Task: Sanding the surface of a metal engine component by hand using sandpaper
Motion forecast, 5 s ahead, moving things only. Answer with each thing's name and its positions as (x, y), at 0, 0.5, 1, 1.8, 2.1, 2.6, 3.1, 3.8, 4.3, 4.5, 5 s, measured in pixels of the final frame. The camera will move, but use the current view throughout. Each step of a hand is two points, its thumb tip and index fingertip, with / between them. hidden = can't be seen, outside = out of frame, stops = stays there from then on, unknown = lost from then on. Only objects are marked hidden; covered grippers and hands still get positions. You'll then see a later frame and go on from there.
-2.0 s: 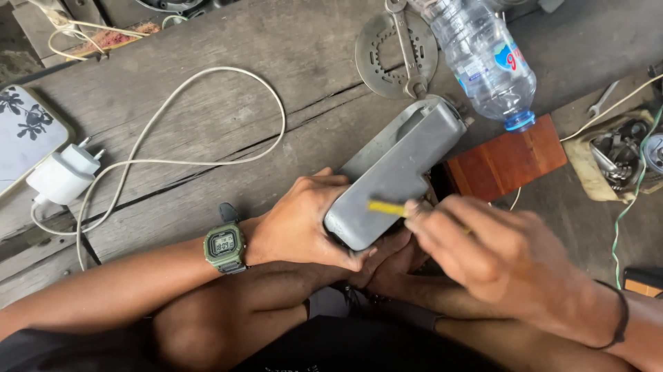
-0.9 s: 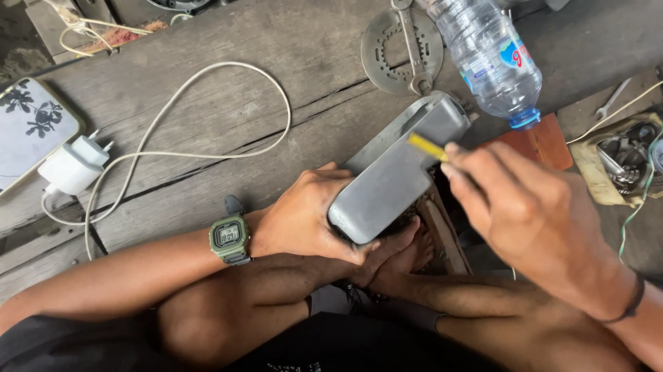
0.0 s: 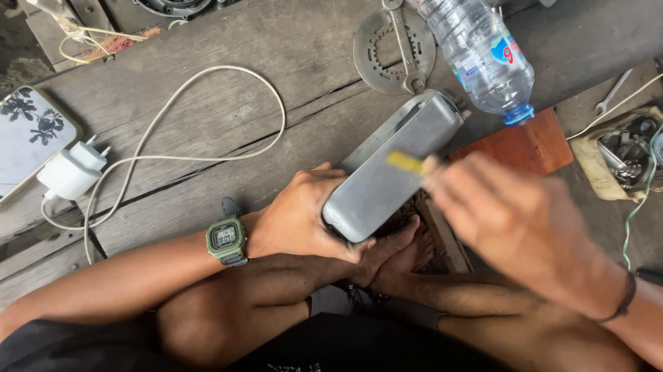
yellow-handled brush: (445, 176) (424, 205) (443, 188) (448, 179) (451, 184) (467, 161) (427, 196) (465, 163) (438, 183) (423, 208) (461, 165)
right hand: (438, 195)/(436, 180) (428, 209)/(425, 197) (438, 199)/(436, 185) (437, 194)/(431, 179) (441, 186)/(442, 179) (445, 173)/(438, 163) (421, 198)/(421, 183) (447, 169)/(448, 164) (427, 195)/(425, 178) (419, 212)/(412, 192) (440, 172)/(446, 165)

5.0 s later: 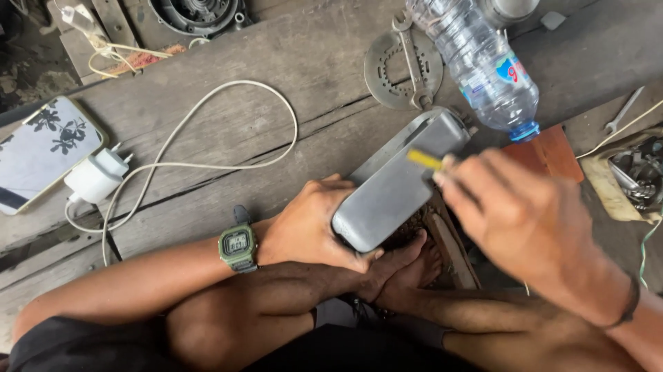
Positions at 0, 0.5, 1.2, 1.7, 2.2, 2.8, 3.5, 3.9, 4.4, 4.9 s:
yellow-handled brush: (464, 176) (434, 200) (473, 165) (446, 186) (421, 218) (423, 217) (439, 178) (459, 168) (439, 183) (518, 150)
right hand: (444, 183)/(449, 176) (428, 204)/(428, 189) (450, 177)/(451, 172) (433, 195)/(438, 183) (410, 214)/(408, 197) (415, 217)/(412, 205) (431, 192)/(422, 175) (443, 173)/(437, 159) (430, 192)/(423, 175) (502, 151)/(522, 131)

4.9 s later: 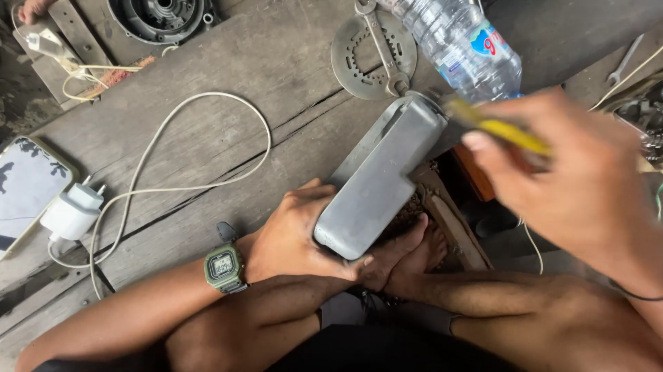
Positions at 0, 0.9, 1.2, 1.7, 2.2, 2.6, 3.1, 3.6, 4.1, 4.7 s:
yellow-handled brush: (508, 131) hidden hidden hidden hidden hidden hidden (434, 217) (430, 199) (427, 207)
left hand: (363, 263)/(345, 229) (361, 256)/(349, 219) (359, 255)/(351, 216) (355, 260)/(346, 221) (374, 262)/(342, 228) (378, 257)/(346, 223) (375, 264)/(340, 231) (365, 266)/(355, 228) (366, 260)/(353, 227) (364, 260)/(354, 224)
right hand: (491, 134)/(509, 110) (390, 222)/(409, 217) (398, 225)/(415, 220) (410, 225)/(419, 221) (421, 254)/(431, 227) (406, 220)/(421, 213) (451, 175)/(456, 161) (425, 214)/(407, 195) (425, 201)/(406, 172) (421, 206)/(403, 180)

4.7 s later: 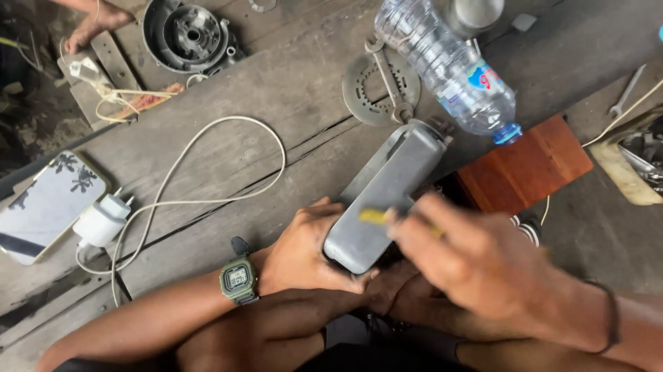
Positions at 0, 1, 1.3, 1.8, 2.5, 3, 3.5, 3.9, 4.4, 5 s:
yellow-handled brush: (427, 226) (420, 233) (416, 235) (436, 205) (420, 236) (455, 182) (419, 232) (438, 199) (439, 211) (453, 190)
right hand: (421, 225)/(404, 200) (413, 220)/(395, 204) (410, 229)/(393, 209) (425, 206)/(410, 187) (409, 230)/(391, 216) (425, 191)/(421, 175) (409, 231)/(391, 214) (415, 209)/(408, 197) (420, 211)/(411, 192) (429, 198)/(428, 187)

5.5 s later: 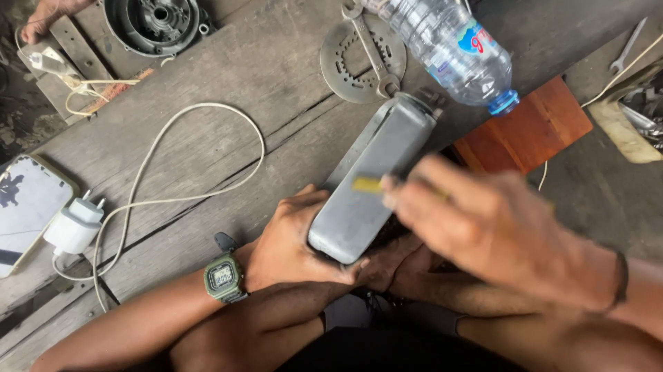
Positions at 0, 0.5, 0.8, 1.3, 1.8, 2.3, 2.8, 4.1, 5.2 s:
yellow-handled brush: (429, 195) (435, 197) (436, 194) (435, 178) (425, 205) (429, 200) (425, 221) (424, 220) (455, 138)
left hand: (357, 267)/(346, 228) (361, 266)/(352, 228) (362, 267)/(351, 229) (360, 267)/(351, 227) (361, 265)/(349, 230) (364, 268)/(353, 234) (362, 267)/(351, 231) (365, 271)/(349, 241) (364, 268)/(352, 232)
right hand: (404, 197)/(399, 184) (415, 199)/(400, 176) (411, 196)/(405, 180) (404, 193)/(400, 180) (407, 203)/(395, 189) (406, 214)/(396, 202) (408, 217)/(390, 197) (402, 222)/(386, 208) (392, 186)/(406, 177)

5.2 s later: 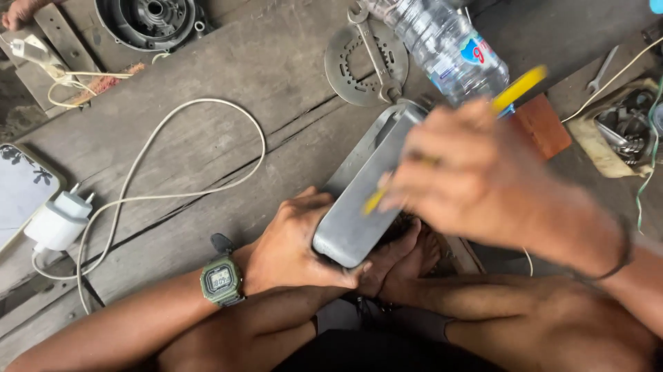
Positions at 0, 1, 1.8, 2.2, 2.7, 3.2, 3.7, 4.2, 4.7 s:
yellow-handled brush: (454, 139) (438, 118) (447, 132) (476, 164) (452, 194) (452, 205) (460, 180) (444, 213) (458, 185)
right hand: (390, 185)/(405, 177) (365, 181)/(377, 180) (367, 181)/(384, 178) (403, 166)/(414, 162) (394, 190)/(398, 183) (405, 198)/(392, 187) (404, 191)/(393, 182) (402, 199)/(389, 188) (422, 177)/(421, 168)

